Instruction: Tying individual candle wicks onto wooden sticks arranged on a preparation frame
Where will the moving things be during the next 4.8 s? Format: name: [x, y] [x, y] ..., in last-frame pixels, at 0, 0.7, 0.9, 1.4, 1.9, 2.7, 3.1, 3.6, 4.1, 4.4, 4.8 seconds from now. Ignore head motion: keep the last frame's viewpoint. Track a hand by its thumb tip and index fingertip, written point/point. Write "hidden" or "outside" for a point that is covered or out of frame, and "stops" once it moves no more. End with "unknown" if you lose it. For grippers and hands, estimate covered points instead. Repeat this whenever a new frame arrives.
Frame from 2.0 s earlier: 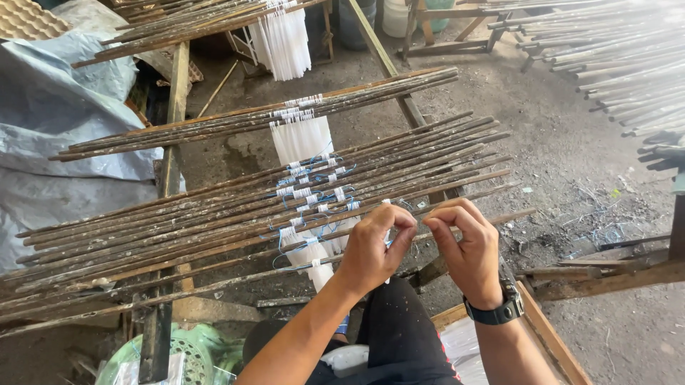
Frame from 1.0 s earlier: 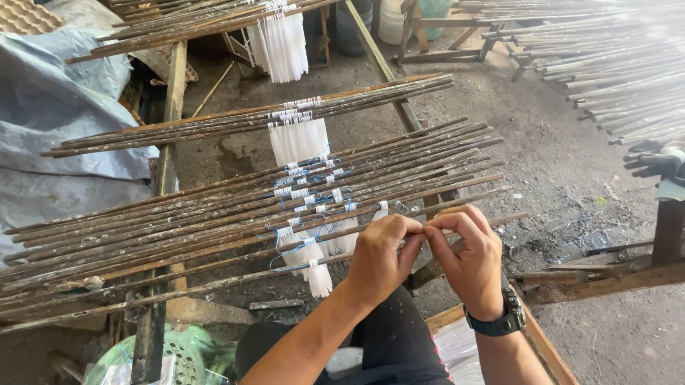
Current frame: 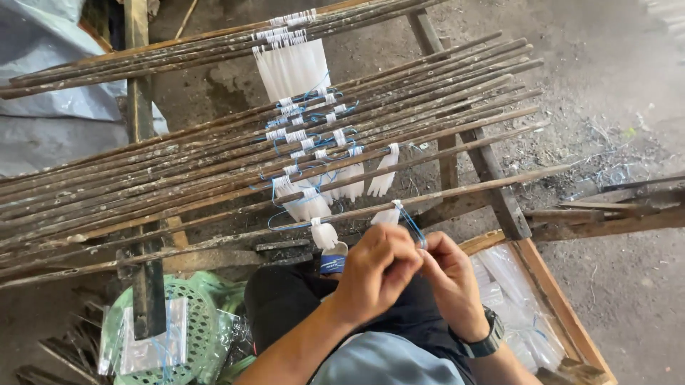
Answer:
blue string: [415, 232] [442, 238] [442, 233] [426, 220] [422, 215] [426, 234] [408, 250] [394, 211] [417, 226] [394, 211] [394, 211]
left hand: [416, 258]/[415, 259] [439, 233]/[436, 233] [438, 230]/[434, 234] [423, 214]/[425, 228] [422, 218]/[420, 227] [425, 242]/[427, 228] [407, 231]/[410, 230] [394, 222]/[392, 220] [395, 240]/[392, 231] [296, 226]/[291, 207] [266, 243]/[254, 235]
right hand: [418, 252]/[421, 256] [441, 245]/[440, 252] [447, 238]/[442, 244] [427, 221]/[432, 219] [431, 224]/[432, 226] [461, 237]/[454, 240] [434, 231]/[423, 217] [401, 227]/[401, 227] [456, 222]/[456, 212] [464, 209]/[462, 192] [395, 222]/[392, 202]

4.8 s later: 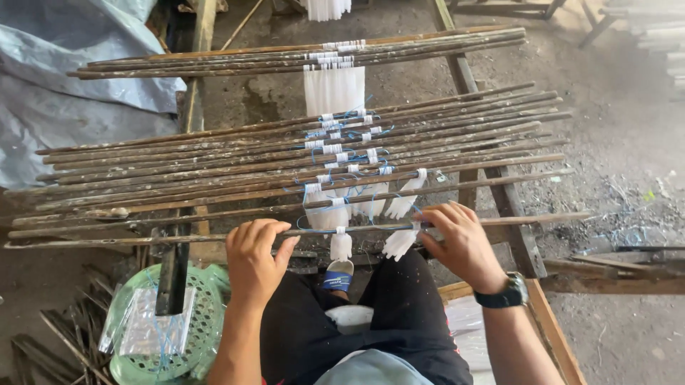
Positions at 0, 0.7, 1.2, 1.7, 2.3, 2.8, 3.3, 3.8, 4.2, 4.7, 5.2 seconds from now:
wooden stick with two candle bundles: [302, 232] [302, 232] [302, 232] [314, 220] [318, 195] [315, 187] stops
wooden stick with row of candles: hidden hidden hidden hidden hidden hidden [327, 64] [318, 63] outside [317, 114] [346, 211]
pile of sticks with tied candles: [305, 156] [305, 156] [305, 156] [305, 156] [323, 154] [325, 155] [324, 147] stops
bundle of white candles: [400, 243] [396, 245] [404, 264] [401, 198] stops
row of white candles: hidden hidden hidden hidden hidden hidden [350, 86] [348, 79] [349, 0] [345, 190] [356, 230]
left hand: [295, 238]/[286, 228] [379, 276]/[372, 269] [406, 260]/[401, 248] [318, 225]/[302, 211] [325, 171]/[315, 158] [337, 131]/[342, 105] [312, 75]/[305, 54] [299, 66]/[296, 59] outside [263, 114]/[264, 118] [304, 231]/[287, 228]
right hand: [418, 237]/[418, 218] [393, 249]/[403, 242] [407, 266]/[404, 255] [422, 224]/[425, 207] [452, 133]/[460, 117] [440, 132]/[453, 113] [445, 133]/[457, 112] [441, 132]/[454, 110] [439, 139]/[450, 117] [462, 188]/[463, 121] [447, 184]/[431, 176]

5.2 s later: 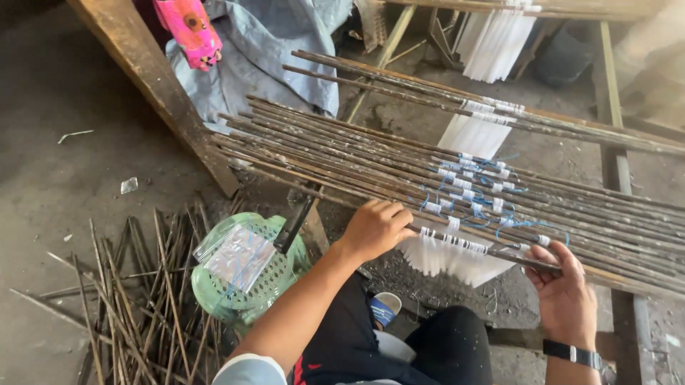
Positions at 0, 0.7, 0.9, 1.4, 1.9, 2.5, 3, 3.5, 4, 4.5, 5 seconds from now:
wooden stick with row of candles: [449, 238] [417, 231] [414, 250] [429, 254] [429, 254] [429, 254] [429, 254] [428, 244] [420, 242] stops
small bunch of white candles: hidden hidden hidden hidden hidden hidden hidden [544, 277] [527, 290] [517, 282] [516, 276]
row of white candles: [455, 259] [452, 246] [444, 265] [441, 276] [437, 279] [428, 287] [436, 279] [460, 256] stops
left hand: [414, 235]/[404, 224] [415, 234]/[412, 218] [418, 253]/[410, 236] [416, 277]/[413, 263] [425, 263]/[414, 257] [416, 269]/[406, 266] [422, 271]/[414, 264] [434, 242]/[425, 233] [427, 234]/[415, 236] stops
right hand: [568, 258]/[551, 245] [549, 274]/[537, 269] [556, 304]/[540, 296] [438, 273]/[437, 258] [426, 279]/[432, 268] [424, 275]/[428, 270] [426, 273]/[432, 268] [495, 286]/[490, 300] [485, 301]/[480, 283] [457, 277]/[464, 294] [453, 275]/[460, 286]

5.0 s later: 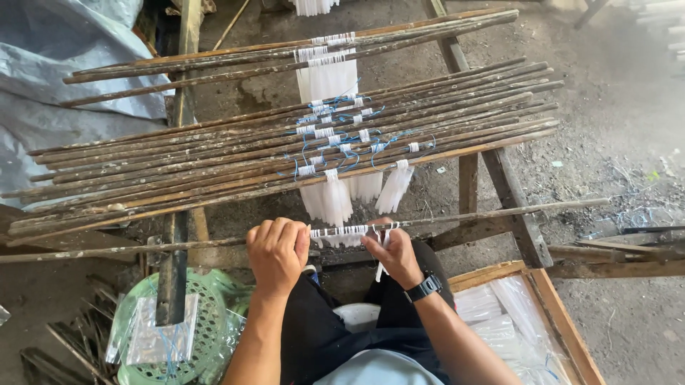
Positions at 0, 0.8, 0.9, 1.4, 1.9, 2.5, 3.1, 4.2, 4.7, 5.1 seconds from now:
small bunch of white candles: [384, 249] [399, 255] [400, 255] [419, 238] [433, 225] stops
small bunch of white candles: hidden hidden hidden hidden hidden [382, 251] [388, 248] [387, 262] [387, 265] [409, 247]
right hand: [363, 240]/[374, 245] [388, 244]/[389, 239] [392, 245]/[392, 239] [436, 225]/[435, 220] [377, 248]/[384, 234] [368, 245]/[367, 242] [383, 230]/[378, 230] [398, 243]/[387, 232] [393, 243]/[386, 234] [420, 232]/[422, 235]

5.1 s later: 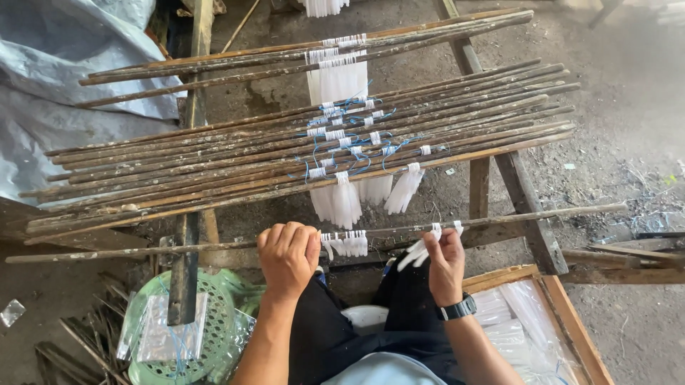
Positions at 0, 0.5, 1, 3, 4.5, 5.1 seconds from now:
wooden stick with row of candles: [319, 237] [317, 236] [332, 234] stops
blue string: hidden hidden hidden [88, 362] [374, 284] [369, 276]
left hand: [317, 233]/[312, 238] [318, 231]/[318, 236] [332, 241]/[327, 230] [90, 357]/[97, 363] [366, 300]/[358, 305] [359, 285]/[354, 287]
right hand: [431, 236]/[434, 238] [384, 263]/[384, 237] [394, 244]/[391, 228] [415, 238]/[408, 229] [375, 285]/[373, 287] [383, 270]/[382, 276]

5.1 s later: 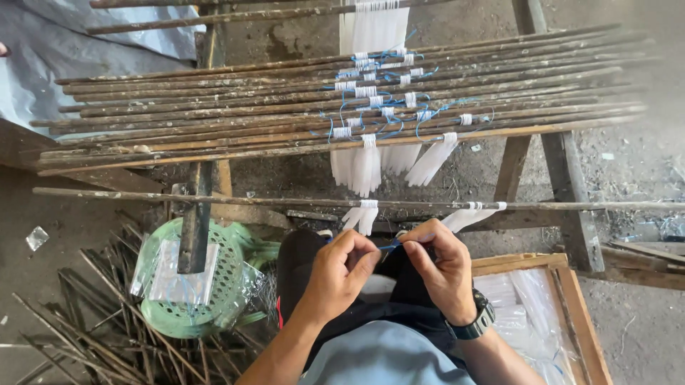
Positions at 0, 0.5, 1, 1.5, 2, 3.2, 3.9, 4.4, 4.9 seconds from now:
wooden stick with row of candles: [353, 203] [353, 203] [346, 202] [336, 202] [335, 205] [328, 203] [314, 202] [315, 202] [320, 200]
blue string: [390, 246] [383, 246] [367, 202] [366, 204] [377, 203] [382, 207] hidden hidden [352, 200]
left hand: [378, 253]/[371, 255] [382, 255]/[381, 252] [321, 180]/[322, 182] [323, 181]/[324, 185] [324, 186]/[324, 189] [322, 189]/[320, 191] [318, 187]/[315, 190] [321, 188]/[315, 192] [321, 195]/[315, 201]
right hand: [407, 242]/[404, 247] [396, 247]/[392, 248] [374, 200]/[375, 199] [359, 207]/[383, 202] [375, 204]/[388, 205] [373, 212]/[380, 207] [375, 205]/[380, 204] [376, 201]/[396, 202] [381, 202]/[394, 204]

